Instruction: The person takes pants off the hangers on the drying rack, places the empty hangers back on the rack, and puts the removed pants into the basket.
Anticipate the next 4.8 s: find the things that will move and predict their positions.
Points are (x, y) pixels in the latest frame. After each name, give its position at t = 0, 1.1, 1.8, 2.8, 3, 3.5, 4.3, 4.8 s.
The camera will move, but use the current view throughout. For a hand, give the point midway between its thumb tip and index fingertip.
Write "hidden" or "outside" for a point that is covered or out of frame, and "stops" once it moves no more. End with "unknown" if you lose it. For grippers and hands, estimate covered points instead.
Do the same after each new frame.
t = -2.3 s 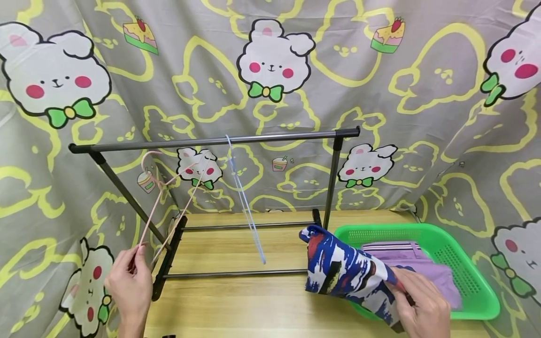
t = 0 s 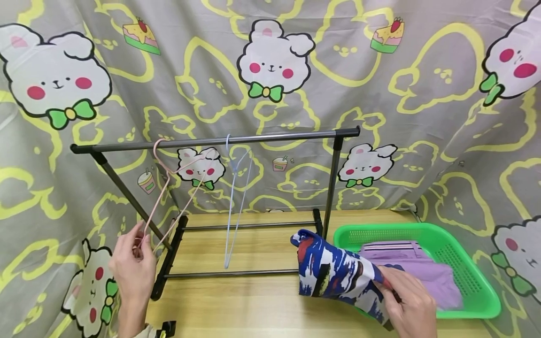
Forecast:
blue, white and red patterned pants: (340, 276) (335, 277) (328, 281) (315, 288) (312, 290) (313, 289) (315, 294) (342, 276)
left hand: (142, 230) (195, 244) (239, 255) (291, 276) (298, 285) (297, 286) (300, 289) (324, 276)
right hand: (383, 278) (377, 280) (368, 282) (352, 286) (348, 286) (341, 285) (337, 294) (364, 281)

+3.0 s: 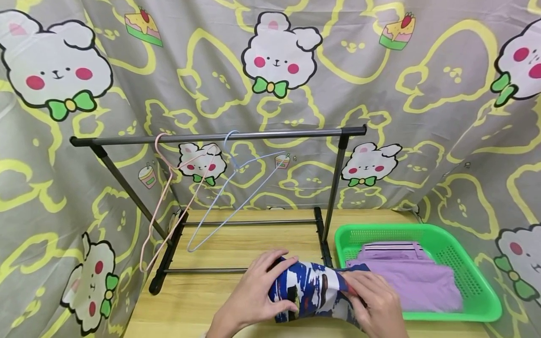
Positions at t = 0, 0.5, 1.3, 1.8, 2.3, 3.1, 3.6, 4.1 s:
blue, white and red patterned pants: (314, 290) (315, 289) (316, 293) (344, 277) (387, 263) (399, 247) (394, 257) hidden
left hand: (300, 285) (299, 286) (302, 289) (326, 277) (366, 266) (379, 255) (385, 277) unknown
right hand: (350, 287) (343, 286) (339, 294) (367, 283) (409, 275) (426, 256) (428, 265) unknown

